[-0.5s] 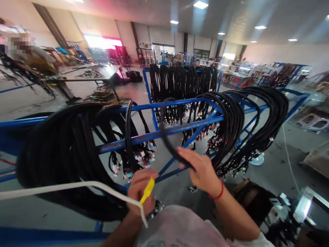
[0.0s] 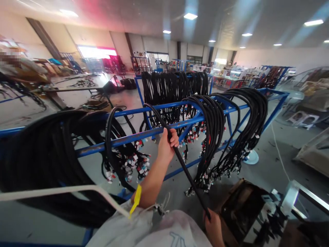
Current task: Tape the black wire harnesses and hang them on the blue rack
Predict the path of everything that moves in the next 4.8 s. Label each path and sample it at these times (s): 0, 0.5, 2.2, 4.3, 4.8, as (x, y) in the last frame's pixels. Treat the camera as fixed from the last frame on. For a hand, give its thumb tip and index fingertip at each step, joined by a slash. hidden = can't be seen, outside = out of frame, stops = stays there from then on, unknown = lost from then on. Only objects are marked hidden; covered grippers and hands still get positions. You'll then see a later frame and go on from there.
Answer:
black wire harness: (183, 165) (192, 178) outside hidden hidden
left hand: (166, 125)/(175, 133) (195, 130)/(199, 138) outside unknown
right hand: (201, 216)/(204, 221) (214, 233)/(218, 233) outside unknown

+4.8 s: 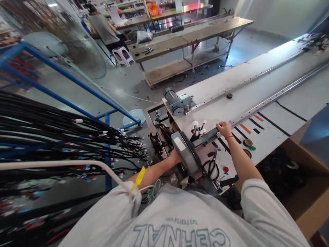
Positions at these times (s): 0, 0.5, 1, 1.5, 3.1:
black wire harness: hidden hidden (164, 162) (157, 167) (171, 160)
sliding metal clamp with long lever: (211, 135) (216, 130) stops
right hand: (217, 123)/(218, 129) (243, 143)/(241, 138) (248, 153)/(252, 148) (235, 159)/(240, 154) (228, 166)/(240, 177)

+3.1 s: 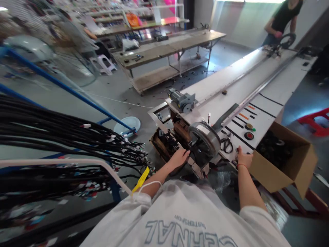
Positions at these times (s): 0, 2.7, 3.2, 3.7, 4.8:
black wire harness: (190, 147) hidden hidden (187, 146) (183, 160)

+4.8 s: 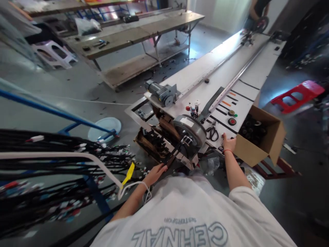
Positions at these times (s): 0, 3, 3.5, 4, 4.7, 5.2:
black wire harness: (172, 157) hidden hidden (175, 148) stops

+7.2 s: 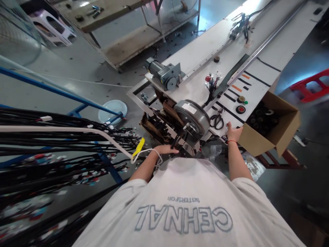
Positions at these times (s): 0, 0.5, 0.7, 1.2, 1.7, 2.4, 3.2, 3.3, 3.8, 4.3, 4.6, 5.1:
black wire harness: (177, 141) (176, 137) (178, 133) (179, 130) (175, 145) (177, 134) (172, 138) (171, 139) (178, 136) (183, 125) (189, 125) (180, 120)
black scissors: (217, 119) (217, 119) (217, 119) (217, 119) (217, 119) (217, 119) (217, 119) (217, 119) (217, 119) (217, 119) (218, 119) (203, 154)
left hand: (180, 150)/(175, 151) (171, 145)/(170, 149) (175, 140)/(173, 145) (177, 136)/(175, 142) (169, 153)/(165, 158) (173, 141)/(173, 144) (170, 147)/(169, 149) (169, 148)/(168, 152) (176, 140)/(176, 145) (180, 122)/(183, 132) (190, 128)/(185, 131) (181, 119)/(176, 115)
right hand: (229, 122)/(241, 126) (228, 124)/(241, 128) (228, 124)/(240, 127) (230, 123)/(240, 127) (230, 123)/(241, 127) (230, 124)/(241, 127) (230, 124)/(241, 127) (230, 124)/(241, 127) (231, 122)/(243, 123) (193, 94)/(194, 97) (210, 119)/(210, 121) (203, 143)/(196, 153)

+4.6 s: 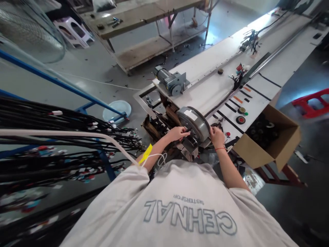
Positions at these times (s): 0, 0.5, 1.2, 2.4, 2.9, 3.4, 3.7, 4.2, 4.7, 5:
black wire harness: (189, 130) (181, 125) (181, 126) (186, 132) (188, 134) (186, 142) (181, 137) (180, 126) (180, 127) (181, 129)
black scissors: (218, 127) (201, 159) (187, 146) (217, 131) stops
left hand: (190, 133)/(185, 135) (182, 123)/(178, 120) (179, 123)/(176, 115) (187, 130)/(188, 134) (190, 136)/(189, 136) (186, 156)/(180, 157) (180, 145)/(174, 152) (176, 130)/(176, 135) (177, 132)/(176, 137) (179, 135)/(178, 137)
right hand: (210, 126)/(210, 128) (201, 149)/(194, 158) (187, 135)/(180, 153) (226, 123)/(229, 123) (240, 117)/(246, 116) (240, 118)/(247, 115) (239, 118)/(247, 115) (190, 138)/(191, 130) (184, 131)/(183, 131) (181, 128)/(180, 120)

